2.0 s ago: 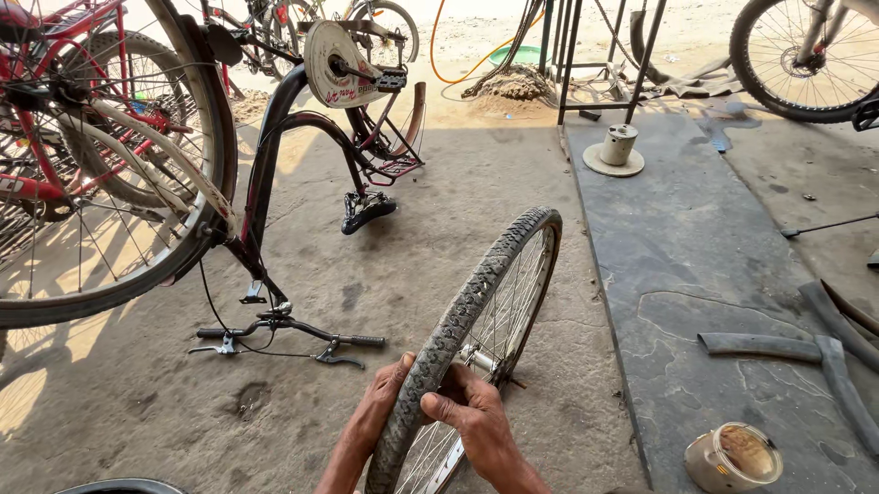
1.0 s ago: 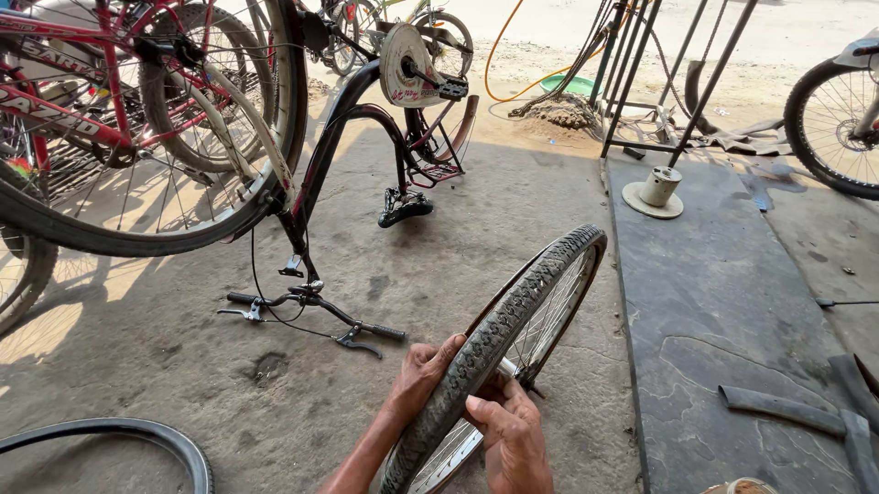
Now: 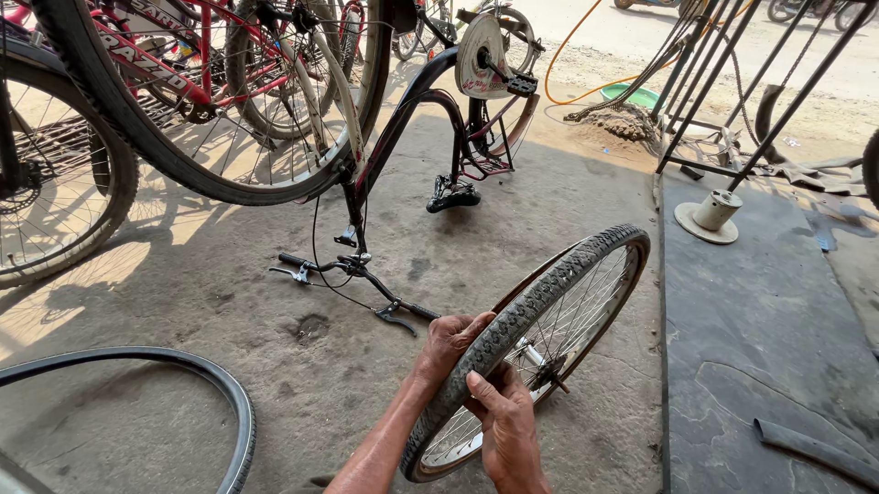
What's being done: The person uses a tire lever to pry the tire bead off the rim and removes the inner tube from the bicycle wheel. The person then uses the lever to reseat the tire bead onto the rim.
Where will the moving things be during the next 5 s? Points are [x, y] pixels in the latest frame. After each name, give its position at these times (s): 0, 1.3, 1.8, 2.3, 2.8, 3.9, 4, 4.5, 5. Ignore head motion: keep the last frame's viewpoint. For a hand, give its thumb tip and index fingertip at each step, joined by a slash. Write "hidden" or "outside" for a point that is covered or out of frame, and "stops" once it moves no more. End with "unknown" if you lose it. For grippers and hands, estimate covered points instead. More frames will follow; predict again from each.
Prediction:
spoked bicycle wheel with metal rim: [532, 357] [546, 352] [561, 355] [563, 357] [530, 341] [536, 341] [534, 335] [534, 333] [520, 328]
worn knobby bicycle tire: [511, 324] [516, 308] [535, 317] [540, 326] [589, 344] [538, 308] [528, 299] [504, 281] [496, 277]
black rubber inner tube: hidden hidden hidden hidden hidden hidden hidden [472, 341] [536, 343]
left hand: [487, 317]/[483, 337] [489, 307]/[475, 328] [510, 314]/[491, 336] [516, 319]/[493, 334] [505, 321]/[510, 334] [505, 306]/[491, 321] [494, 296]/[482, 313] [477, 275]/[472, 287] [466, 280]/[460, 295]
right hand: [474, 376]/[477, 362] [469, 385]/[471, 360] [494, 387]/[499, 366] [533, 389]/[511, 371] [576, 393]/[551, 371] [533, 363]/[497, 348] [520, 348]/[487, 334] [482, 345]/[476, 355] [541, 364]/[525, 371]

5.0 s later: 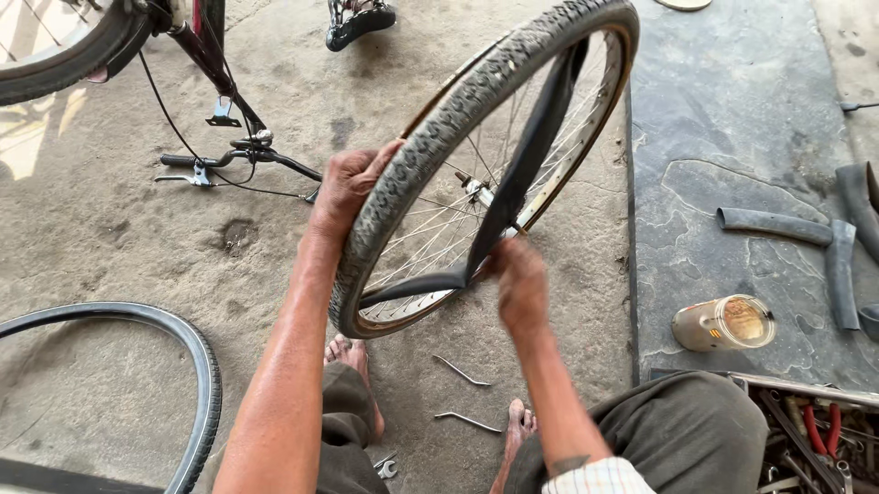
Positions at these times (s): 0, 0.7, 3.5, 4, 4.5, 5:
spoked bicycle wheel with metal rim: [482, 195] [453, 201] hidden [437, 229] [459, 220] [466, 220]
worn knobby bicycle tire: [437, 130] [413, 53] hidden [422, 316] [459, 86] [461, 77]
black rubber inner tube: [505, 206] [493, 202] hidden [535, 263] [573, 230] [586, 226]
bent metal tire lever: [467, 420] [467, 420] [461, 418] [465, 414] [473, 332] [544, 310]
left hand: [395, 147]/[394, 166] [334, 117]/[316, 119] unknown
right hand: [514, 231]/[496, 242] [513, 142]/[514, 153] [478, 436]/[479, 418] [475, 426]/[477, 415] [458, 347]/[457, 342] [523, 288]/[515, 261]

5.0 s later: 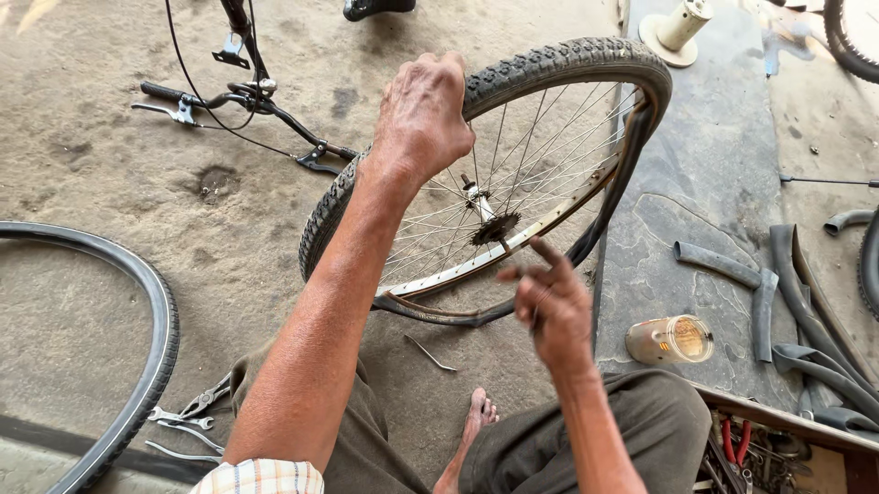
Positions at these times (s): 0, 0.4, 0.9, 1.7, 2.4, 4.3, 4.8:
spoked bicycle wheel with metal rim: [483, 209] [491, 203] [493, 203] [494, 227] [494, 226] [476, 209] [472, 190]
worn knobby bicycle tire: [508, 75] [513, 70] [522, 78] [524, 107] [544, 207] [369, 299] [480, 50]
black rubber inner tube: [593, 231] [624, 207] [632, 204] [618, 271] [614, 258] [564, 250] [569, 223]
bent metal tire lever: [536, 305] [538, 170] [548, 136] [578, 100] hidden [439, 159] [439, 144]
bent metal tire lever: [430, 355] [430, 355] [430, 355] [430, 355] [430, 355] [432, 370] [448, 318]
left hand: [441, 117]/[446, 92] [455, 116]/[453, 83] [467, 129]/[466, 94] [490, 153]/[499, 123] [520, 228]/[525, 189] [427, 129]/[404, 99] [433, 113]/[420, 60]
right hand: [525, 280]/[521, 255] [541, 202]/[545, 173] [544, 146]/[549, 122] [593, 88]/[583, 99] [531, 231]/[543, 220] [440, 386]/[446, 368] [457, 333]/[460, 332]

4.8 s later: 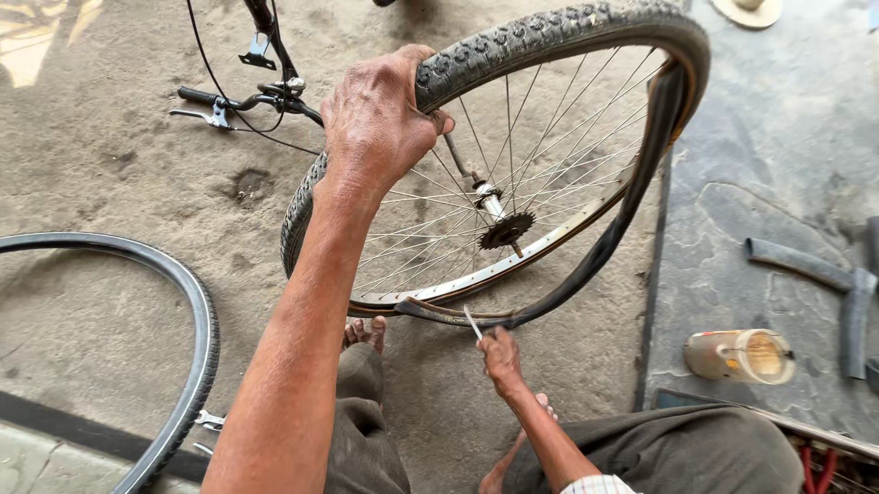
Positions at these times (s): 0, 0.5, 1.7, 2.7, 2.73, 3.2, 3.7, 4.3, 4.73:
spoked bicycle wheel with metal rim: [493, 207] [498, 213] [508, 211] [510, 220] [508, 217] [542, 225] [532, 231] [513, 223] [519, 221]
worn knobby bicycle tire: [501, 48] [505, 65] [516, 48] [514, 64] [513, 67] [536, 75] [528, 99] [517, 79] [529, 74]
black rubber inner tube: [604, 247] [587, 301] [618, 289] [612, 308] [614, 307] [641, 316] [653, 307] [623, 299] [614, 326]
bent metal tire lever: [456, 156] [470, 160] [500, 151] [482, 160] [480, 158] [468, 164] [466, 184] [461, 165] [447, 166]
bent metal tire lever: [474, 325] [610, 118] [627, 56] [703, 113] [710, 110] [803, 98] [796, 45] [713, 72] [646, 111]
left hand: [449, 122]/[433, 63] [459, 126]/[455, 62] [485, 120]/[464, 73] [473, 137]/[452, 60] [472, 138]/[452, 66] [470, 153]/[446, 95] [460, 176]/[432, 112] [457, 143]/[430, 83] [440, 135]/[425, 64]
right hand: [483, 340]/[487, 339] [603, 149]/[617, 120] [639, 83]/[631, 66] [681, 140]/[694, 106] [683, 134]/[697, 100] [770, 108]/[745, 84] [776, 41]/[745, 53] [696, 80]/[687, 72] [609, 108]/[600, 108]

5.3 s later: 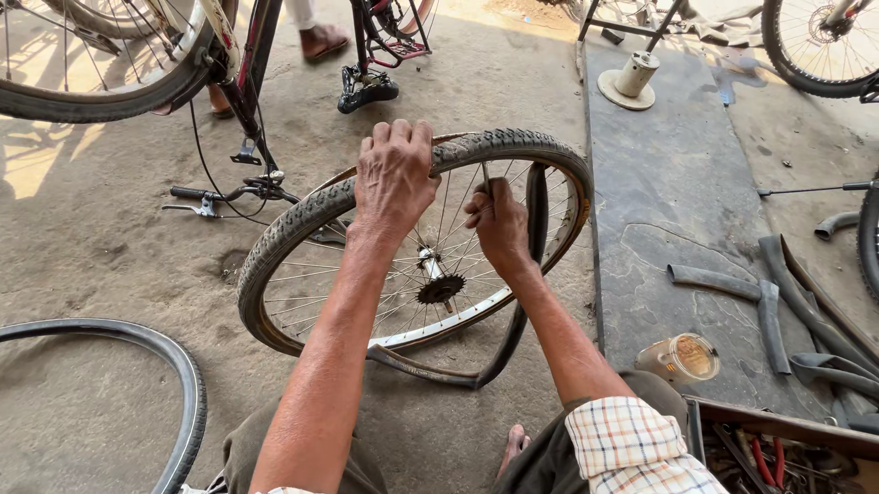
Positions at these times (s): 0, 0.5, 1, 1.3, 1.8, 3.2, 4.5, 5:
spoked bicycle wheel with metal rim: [431, 268] [434, 263] [442, 260] [440, 265] [441, 263] [491, 223] [423, 231] [353, 232]
worn knobby bicycle tire: [446, 152] [448, 135] [446, 130] [447, 142] [454, 158] [541, 214] [578, 221] [382, 210]
black rubber inner tube: [519, 318] [526, 254] [513, 255] [510, 273] [507, 276] [539, 274] [556, 248] [546, 246]
bent metal tire lever: [486, 181] [493, 272] [546, 161] [547, 215] [555, 214] [570, 137] [592, 117] [396, 255]
left hand: [433, 171]/[425, 137] [429, 139]/[417, 126] [420, 139]/[403, 136] [425, 146]/[406, 144] [432, 162]/[426, 149] [520, 211]/[509, 235] [428, 172]/[418, 204] [325, 175]/[295, 196]
right hand: [475, 191]/[475, 195] [491, 271]/[490, 276] [522, 182]/[522, 191] [531, 227]/[533, 230] [547, 239]/[548, 228] [559, 148]/[550, 150] [564, 137]/[568, 148] [403, 287]/[403, 273]

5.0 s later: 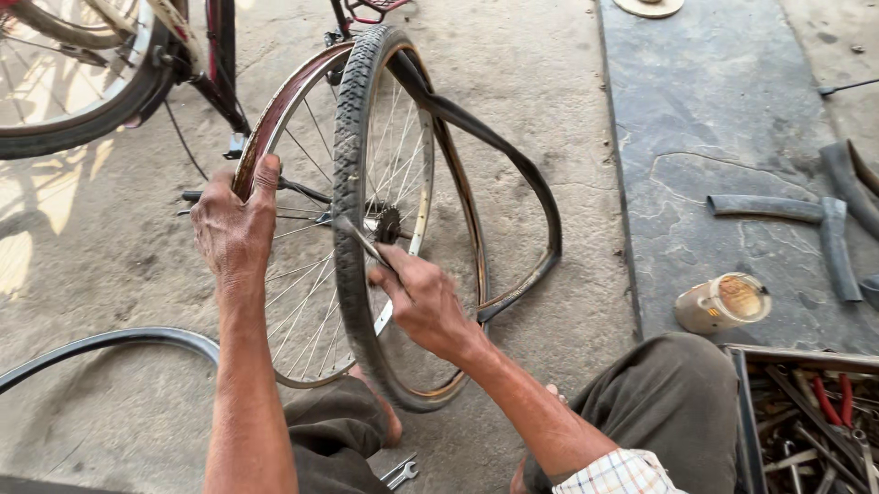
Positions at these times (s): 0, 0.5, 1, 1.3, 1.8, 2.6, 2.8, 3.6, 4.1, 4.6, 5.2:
spoked bicycle wheel with metal rim: [330, 220] [354, 238] [348, 247] [368, 238] [474, 210] [483, 227] [479, 218] [481, 228] [480, 234] [469, 234] [463, 239]
worn knobby bicycle tire: [352, 192] [342, 223] [306, 222] [340, 213] [423, 79] [438, 85] [443, 80] [463, 103] [473, 118] [443, 121] [434, 128]
black rubber inner tube: [547, 203] [504, 178] [454, 184] [452, 211] [553, 209] [394, 358] [395, 358] [503, 320] [569, 259] [543, 259] [526, 279]
bent metal tire lever: [367, 246] [527, 341] stops
left hand: [281, 164]/[259, 191] [225, 219]/[199, 254] [194, 261]/[182, 285] [226, 258]/[218, 273] [270, 208]/[253, 174] [370, 141]/[350, 124] [372, 141]/[356, 125] [450, 154]/[398, 144] [478, 155]/[429, 145] [440, 161]/[401, 162] [442, 173]/[397, 172]
right hand: [388, 274]/[388, 257] [512, 218]/[510, 211] [449, 141]/[444, 157] [441, 145]/[431, 151] [461, 134]/[454, 139] [426, 173]/[419, 158] [390, 165]/[386, 148] [421, 171]/[401, 166] [427, 184]/[405, 163] [401, 203]/[388, 192] [395, 205]/[381, 191]

